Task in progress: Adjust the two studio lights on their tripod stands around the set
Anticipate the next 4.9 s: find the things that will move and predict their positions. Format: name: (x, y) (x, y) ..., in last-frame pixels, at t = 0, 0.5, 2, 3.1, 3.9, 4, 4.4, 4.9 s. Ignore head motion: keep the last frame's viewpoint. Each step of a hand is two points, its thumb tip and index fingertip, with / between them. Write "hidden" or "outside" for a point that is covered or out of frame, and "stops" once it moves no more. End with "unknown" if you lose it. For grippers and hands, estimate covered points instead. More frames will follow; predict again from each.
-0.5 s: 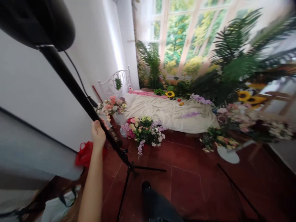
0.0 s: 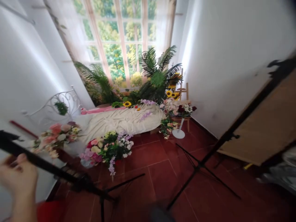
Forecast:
black ZHEYU studio light on tripod stand: (240, 120) (240, 120) (278, 71) (284, 72) (266, 86) (266, 87) (259, 98) (257, 102)

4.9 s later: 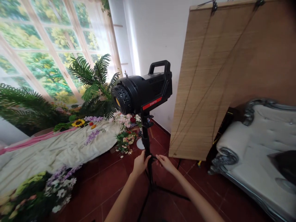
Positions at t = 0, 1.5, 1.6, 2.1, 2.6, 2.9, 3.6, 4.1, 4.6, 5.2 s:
black ZHEYU studio light on tripod stand: (145, 126) (146, 132) (147, 132) (147, 130) (145, 117) (144, 103) (143, 95) stops
left hand: (150, 156)/(147, 151) (149, 155)/(147, 149) (150, 156)/(147, 150) (150, 159)/(146, 148) (148, 154)/(147, 147) (148, 150)/(147, 143) (147, 142)/(145, 134) (148, 141)/(145, 133) (147, 137)/(145, 130) (147, 136)/(145, 129)
right hand: (157, 156)/(157, 162) (148, 157)/(148, 151) (147, 156)/(147, 151) (146, 154)/(145, 150) (143, 143)/(143, 139) (140, 130)/(142, 126) (139, 113)/(140, 110) (139, 112)/(141, 109) (139, 105)/(140, 101) (156, 154)/(158, 161)

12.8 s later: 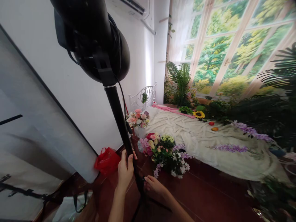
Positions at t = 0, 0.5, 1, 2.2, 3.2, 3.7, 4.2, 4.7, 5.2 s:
round black lamp on tripod stand: (116, 108) (116, 107) (116, 106) (123, 110) (129, 140) (131, 151) (133, 160) (134, 167) (134, 167)
left hand: (131, 154)/(133, 152) (132, 153)/(133, 151) (132, 153)/(133, 151) (131, 154)/(132, 147) (137, 175)/(136, 170) (138, 179)/(138, 174) stops

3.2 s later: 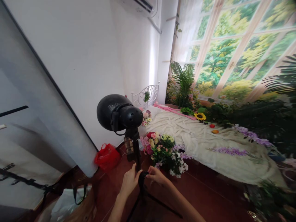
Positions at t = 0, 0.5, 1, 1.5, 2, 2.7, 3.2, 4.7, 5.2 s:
round black lamp on tripod stand: (133, 136) (135, 146) (136, 155) (136, 162) (137, 162) (136, 163) (137, 160) (136, 123) (136, 124)
left hand: (140, 169)/(139, 165) (141, 174)/(140, 169) (141, 173)/(140, 170) (140, 174)/(139, 169) (142, 174)/(141, 171) (140, 175)/(139, 170) (139, 172)/(138, 167) (148, 171)/(149, 172) (148, 176)/(147, 176)
right hand: (146, 176)/(150, 174) (146, 176)/(150, 174) (146, 176)/(150, 174) (147, 175)/(149, 174) (147, 175)/(150, 173) (145, 178)/(145, 172) (141, 174)/(138, 169) (133, 145)/(134, 139) (134, 145)/(135, 138)

